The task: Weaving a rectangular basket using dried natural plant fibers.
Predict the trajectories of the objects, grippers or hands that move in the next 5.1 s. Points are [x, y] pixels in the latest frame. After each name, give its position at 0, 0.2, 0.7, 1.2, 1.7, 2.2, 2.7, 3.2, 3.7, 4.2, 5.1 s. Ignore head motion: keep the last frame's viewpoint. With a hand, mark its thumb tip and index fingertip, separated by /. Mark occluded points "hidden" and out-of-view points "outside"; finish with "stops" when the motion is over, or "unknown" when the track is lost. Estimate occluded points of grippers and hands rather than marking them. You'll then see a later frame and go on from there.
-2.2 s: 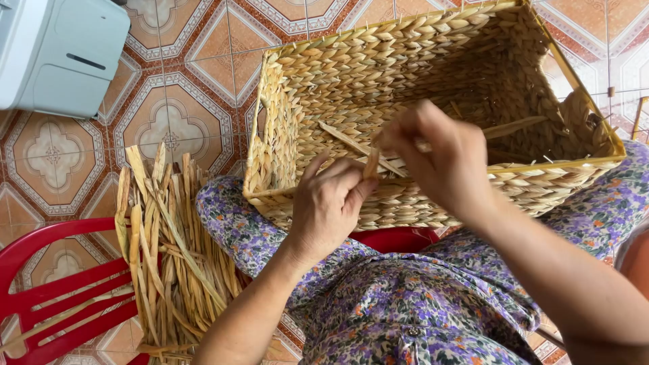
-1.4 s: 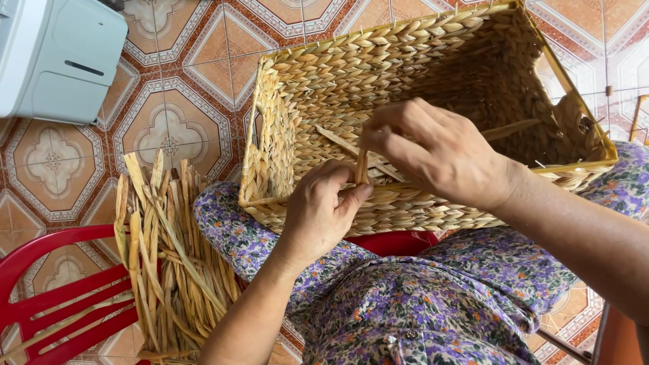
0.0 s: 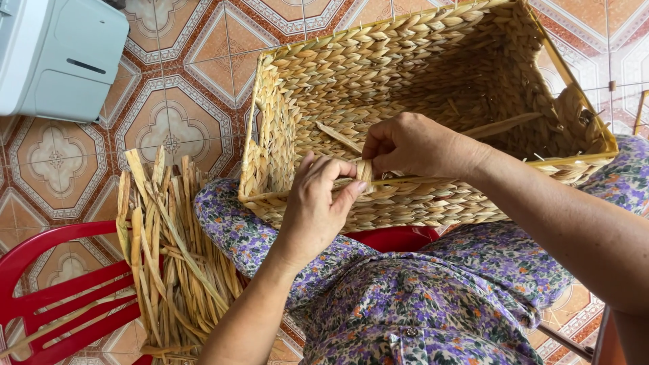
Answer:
rectangular woven basket: [420, 116] [420, 115] [421, 117] [427, 114] [420, 119] [421, 118] [423, 116] [420, 116] [420, 114] [421, 116] [409, 130]
short dried fiber strip: [364, 172] [365, 172] [368, 179] [391, 195] [373, 170] [377, 177] [379, 178] [383, 188] [387, 188] [387, 178] [386, 184]
long dried fiber strip: [472, 133] [472, 133] [472, 133] [472, 133] [472, 133] [472, 133] [472, 133] [472, 133] [472, 133] [472, 133] [489, 111]
left hand: [365, 184]/[353, 177] [366, 180]/[354, 179] [366, 175]/[359, 180] [371, 196]/[377, 184] [372, 177]/[364, 187] [391, 197]/[370, 185] [391, 195]/[367, 164] [374, 178]/[369, 148] [375, 192]/[372, 181] [387, 188]/[380, 187] [390, 194]/[377, 193]
right hand: [373, 167]/[370, 157] [369, 174]/[368, 169] [369, 202]/[372, 186] [420, 213]/[430, 209] [388, 171]/[366, 152] [389, 172]/[378, 160] [393, 175]/[394, 166] [405, 206]/[403, 183] [396, 201]/[401, 191] [394, 169]/[392, 163] [564, 149]/[555, 138]

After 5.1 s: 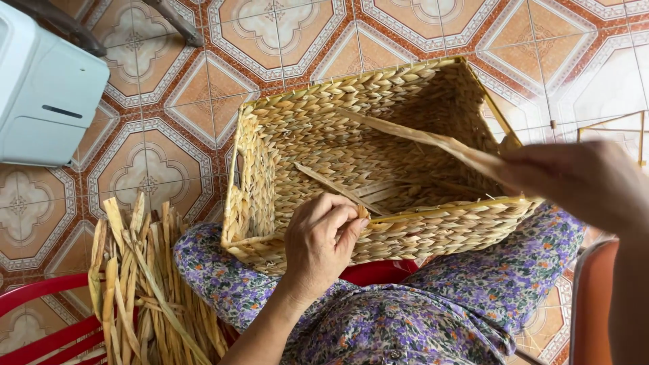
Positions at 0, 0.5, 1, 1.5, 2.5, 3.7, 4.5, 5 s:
rectangular woven basket: [377, 165] [384, 178] [384, 178] [384, 178] [377, 159] [379, 158] [373, 159] [385, 163]
long dried fiber strip: [446, 145] [405, 184] [360, 201] [396, 219] [422, 216] [469, 217] [490, 177] [378, 88]
left hand: [366, 221]/[354, 220] [388, 248]/[367, 249] [376, 203]/[388, 193] [322, 148]/[334, 139] [356, 213]/[356, 207] [366, 221]/[361, 210] [367, 204]/[359, 203] [374, 201]/[367, 202]
right hand: [512, 175]/[504, 165] [469, 266]/[456, 278] [457, 294]/[460, 313] [509, 309]/[512, 320] [425, 219]/[428, 208] [368, 215]/[374, 206] unknown

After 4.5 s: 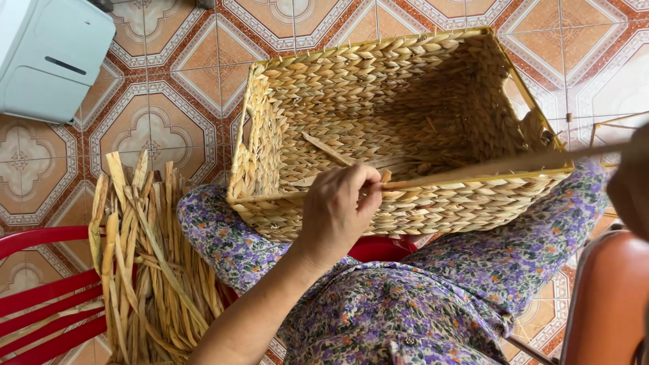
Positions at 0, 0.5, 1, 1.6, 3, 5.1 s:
rectangular woven basket: [392, 136] [405, 141] [411, 131] [416, 129] [417, 132] [410, 130]
long dried fiber strip: [517, 163] [403, 60] [430, 52] [411, 48] [396, 118] [456, 66]
left hand: [380, 185]/[372, 184] [387, 183]/[380, 184] [389, 179]/[379, 184] [392, 193]/[377, 186] [390, 179]/[380, 185] [399, 179]/[385, 186]

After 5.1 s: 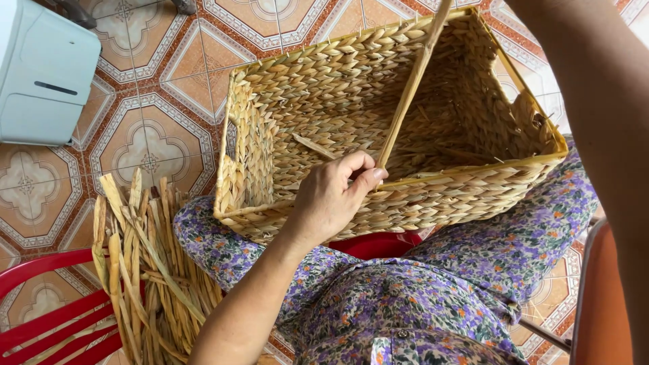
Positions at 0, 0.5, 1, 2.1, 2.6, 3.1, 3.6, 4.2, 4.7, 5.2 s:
rectangular woven basket: [381, 128] [381, 126] [383, 126] [375, 129] [373, 142] [372, 144] [360, 149] [365, 136] stops
long dried fiber strip: [426, 56] [437, 70] [403, 65] [454, 282] [471, 266] [380, 2] outside [377, 69] [366, 88] [368, 111]
left hand: [380, 177]/[368, 185] [390, 197]/[375, 192] [378, 198]/[361, 176] [371, 175]/[360, 183] [385, 208]/[374, 193] [377, 177]/[369, 184] [375, 179]/[366, 186] [379, 176]/[366, 181] stops

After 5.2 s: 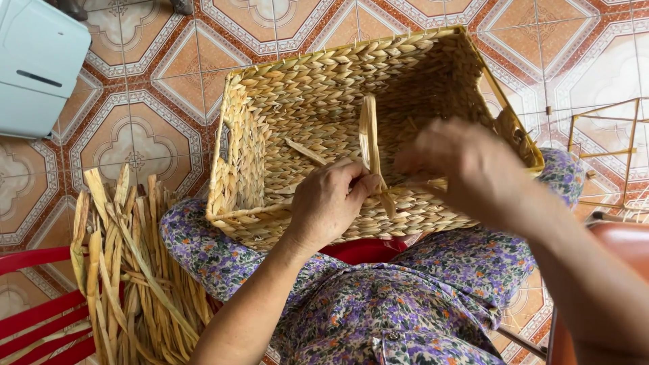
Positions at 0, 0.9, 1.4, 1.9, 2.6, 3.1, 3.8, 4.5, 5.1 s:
long dried fiber strip: [369, 117] [525, 224] [381, 46] [418, 44] [418, 70] [407, 80] [391, 89] [392, 126] [428, 285]
left hand: [379, 179]/[367, 185] [370, 185]/[361, 184] [381, 182]/[375, 183] [384, 182]/[372, 188] [392, 193]/[380, 178] [390, 194]/[376, 171] [379, 181]/[376, 182] [376, 180]/[373, 182] [377, 176]/[368, 184]
right hand: [407, 161]/[416, 152] [482, 229]/[459, 226] outside/[389, 20] unknown

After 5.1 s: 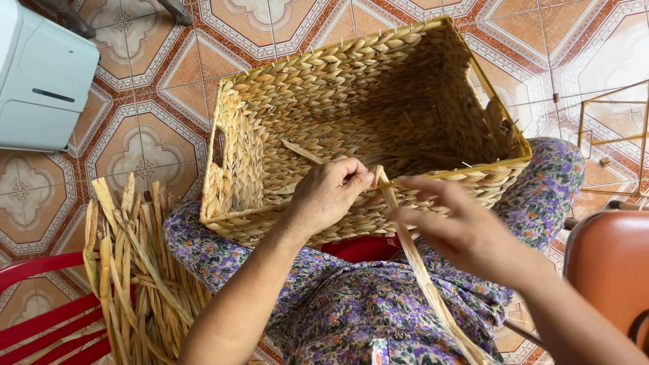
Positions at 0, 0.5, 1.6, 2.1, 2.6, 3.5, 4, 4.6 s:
long dried fiber strip: [426, 284] [504, 257] [421, 45] [396, 77] [374, 105] [481, 267] [516, 237] [352, 55]
left hand: [370, 176]/[362, 184] [373, 201]/[367, 189] [382, 177]/[368, 182] [385, 192]/[371, 180] [381, 196]/[370, 169] [385, 181]/[369, 187] [383, 188]/[374, 181] [388, 180]/[377, 183]
right hand: [425, 230]/[399, 213] [467, 245]/[453, 236] [416, 29]/[408, 24] [394, 74]/[387, 98] [373, 109]/[372, 132] [504, 257]/[487, 231] [488, 240]/[467, 232] [351, 47]/[356, 11]

